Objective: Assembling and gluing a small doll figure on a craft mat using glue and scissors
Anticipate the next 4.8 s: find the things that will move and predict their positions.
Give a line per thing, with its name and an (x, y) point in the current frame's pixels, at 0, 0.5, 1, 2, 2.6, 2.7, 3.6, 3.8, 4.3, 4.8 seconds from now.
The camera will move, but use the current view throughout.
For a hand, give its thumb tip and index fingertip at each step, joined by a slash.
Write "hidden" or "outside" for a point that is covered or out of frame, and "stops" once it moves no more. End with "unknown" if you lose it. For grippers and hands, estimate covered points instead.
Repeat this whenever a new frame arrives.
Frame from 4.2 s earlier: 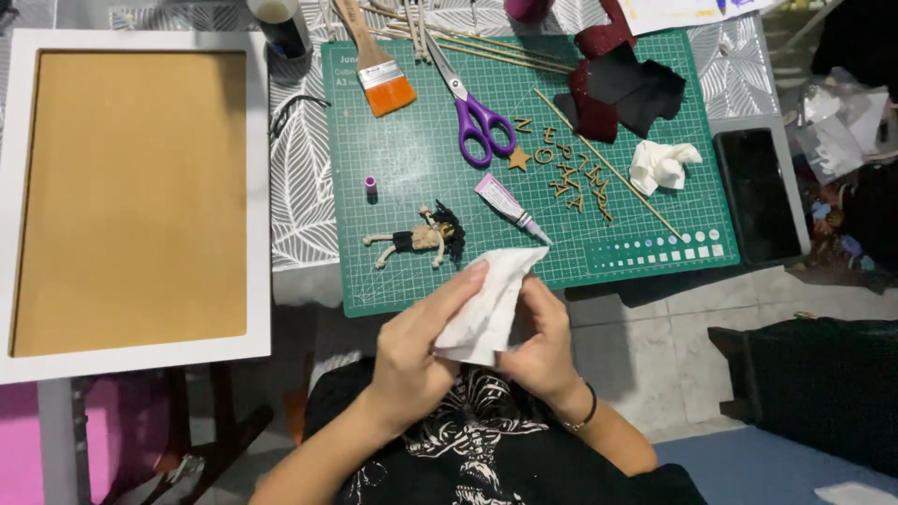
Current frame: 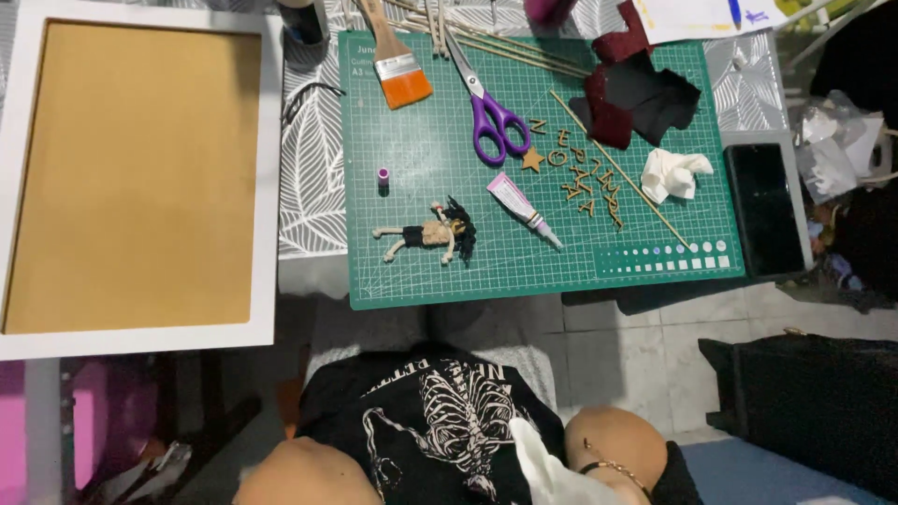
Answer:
folded white tissue: hidden (568, 471) (495, 474) hidden hidden hidden (485, 1) stops
small lilac glue tube: (519, 206) (519, 206) (519, 206) (519, 206) (519, 206) (521, 207) (553, 178) (540, 188) (541, 195) (530, 187)
lilac glue cap: (383, 180) (383, 180) (383, 180) (383, 180) (383, 180) (383, 180) (463, 215) stops

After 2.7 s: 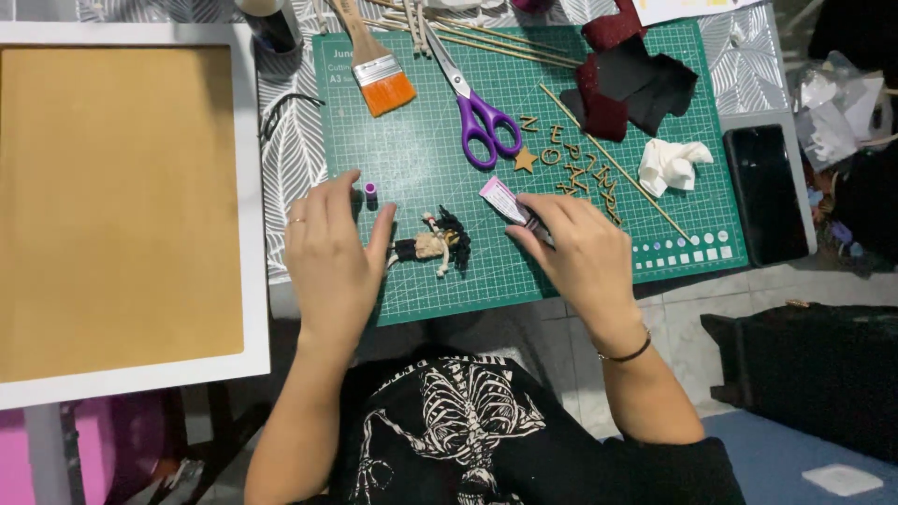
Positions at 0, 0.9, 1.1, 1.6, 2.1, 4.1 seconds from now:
small lilac glue tube: (508, 205) (536, 180) (524, 189) (525, 196) (514, 188) (391, 160)
lilac glue cap: (370, 194) (446, 220) (450, 224) (450, 225) (448, 221) (446, 148)
left hand: (390, 207)/(360, 182) (451, 227)/(459, 208) (453, 234)/(463, 215) (455, 233)/(458, 216) (451, 235)/(454, 218) unknown
right hand: (517, 227)/(524, 200) (495, 205)/(502, 171) (481, 220)/(486, 186) (478, 220)/(480, 179) (472, 220)/(483, 192) (465, 186)/(456, 171)

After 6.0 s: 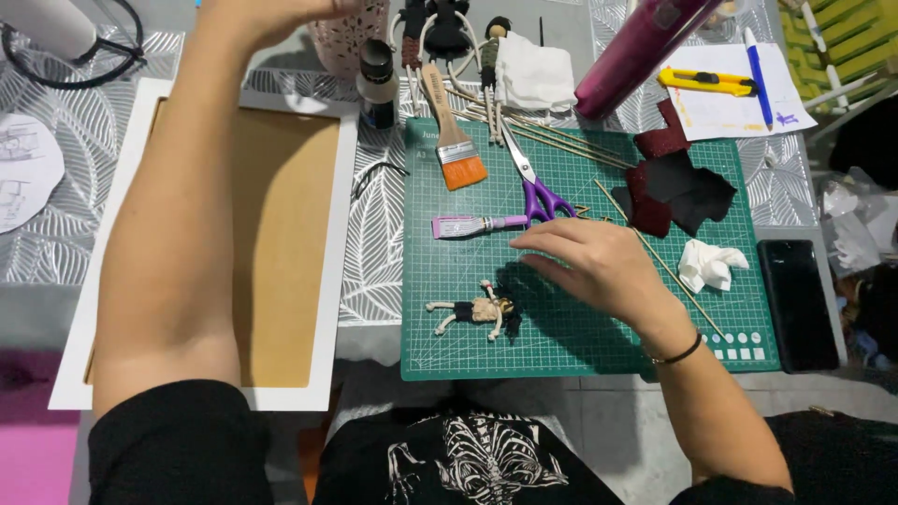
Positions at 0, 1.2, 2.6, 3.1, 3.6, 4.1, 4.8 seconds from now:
blue Pegatodo glue tube: hidden (272, 268) (558, 382) (639, 386) (636, 358) stops
blue glue cap: hidden (354, 215) (575, 379) (548, 387) (545, 381) (546, 380) (535, 383)
left hand: (355, 7)/(301, 9) (229, 304)/(242, 259) (523, 385)/(523, 361) (548, 394)/(544, 366) (551, 383)/(547, 397) (531, 363)/(534, 405) (521, 353)/(517, 411)
right hand: (527, 258)/(518, 247) (543, 351)/(538, 332) (580, 374)/(563, 363) (573, 404)/(581, 337) (565, 382)/(597, 288) (546, 376)/(586, 285) (545, 380)/(591, 282)

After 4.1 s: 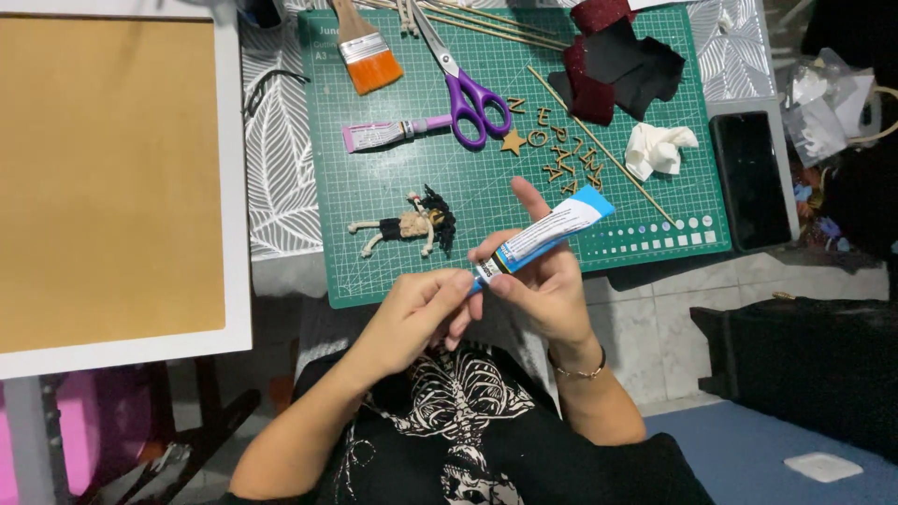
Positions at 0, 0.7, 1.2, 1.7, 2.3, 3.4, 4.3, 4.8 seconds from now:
blue Pegatodo glue tube: (547, 234) (545, 236) (571, 216) (594, 221) (604, 223) (638, 236) (630, 258) (592, 250)
blue glue cap: (473, 285) (463, 291) (422, 254) (358, 168) (357, 158) stops
small black-haired doll: (411, 226) (411, 226) (411, 226) (411, 226) (417, 227) (441, 258) (453, 262) (453, 253)
left hand: (468, 275)/(476, 318) (457, 266)/(460, 326) (428, 264)/(439, 246) (371, 177)/(354, 153) (427, 242)/(407, 222) (439, 270)/(432, 250) (452, 270)/(441, 271) (455, 259)/(443, 267)
right hand: (485, 286)/(524, 186) (485, 290)/(528, 180) (534, 256)/(562, 167) (553, 254)/(591, 173) (557, 257)/(599, 179) (647, 248)/(627, 212) (693, 270)/(681, 250) (649, 255)/(643, 237)

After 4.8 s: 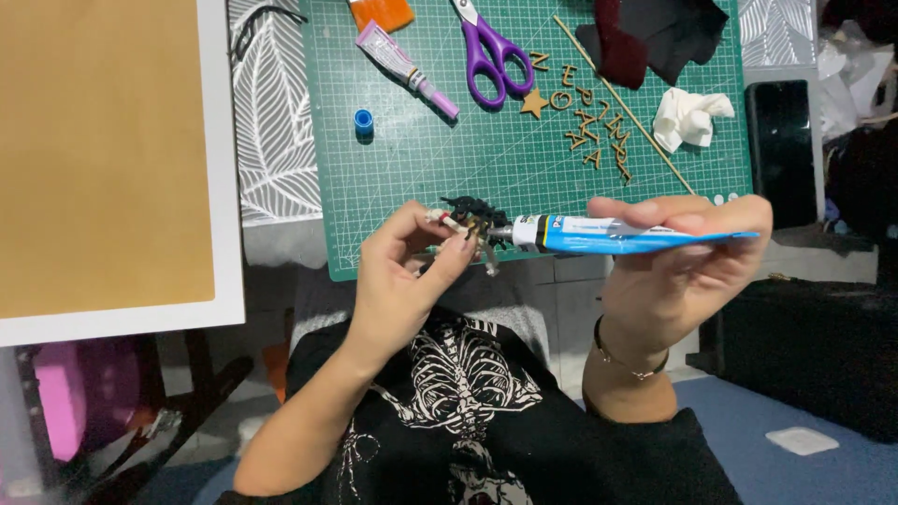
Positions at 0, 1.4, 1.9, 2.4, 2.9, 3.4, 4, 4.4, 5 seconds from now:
blue Pegatodo glue tube: (624, 236) (646, 210) (647, 235) (647, 246) (644, 271) (646, 290) (645, 307) (640, 288) (637, 276)
left hand: (467, 239)/(453, 248) (480, 243)/(461, 246) (482, 243)/(464, 239) (480, 242)/(462, 245) (476, 244)/(463, 249) (477, 246)/(465, 249) (480, 248)/(467, 252) (487, 245)/(467, 241) (490, 248)/(469, 249)
right hand: (694, 245)/(682, 223) (722, 204)/(725, 178) (714, 249)/(709, 212) (708, 269)/(710, 237) (713, 297)/(720, 263) (724, 325)/(721, 286) (723, 344)/(717, 307) (714, 330)/(710, 288) (693, 335)/(698, 281)

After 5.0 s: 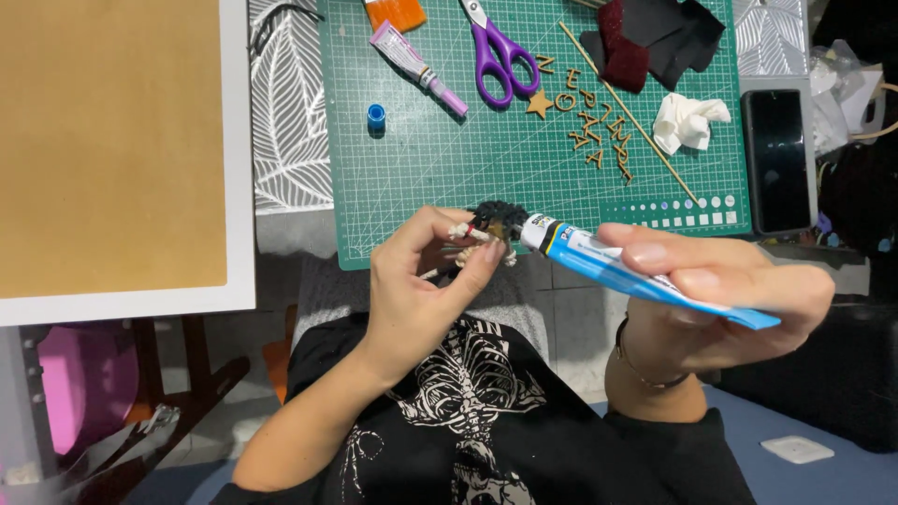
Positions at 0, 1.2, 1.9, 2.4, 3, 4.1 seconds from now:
blue Pegatodo glue tube: (638, 274) (458, 224) (502, 176) (535, 158) stops
small black-haired doll: (481, 236) (469, 269) (461, 271) (433, 235) (445, 234) (463, 237)
left hand: (495, 251)/(475, 251) (471, 278)/(472, 257) (463, 277)/(459, 261) (434, 244)/(426, 232) (441, 246)/(433, 230) (454, 259)/(446, 246)
right hand: (691, 331)/(695, 281) (498, 250)/(505, 232) (492, 205)/(515, 173) (524, 176)/(548, 155) (489, 266)/(518, 241) (485, 259)/(501, 238)

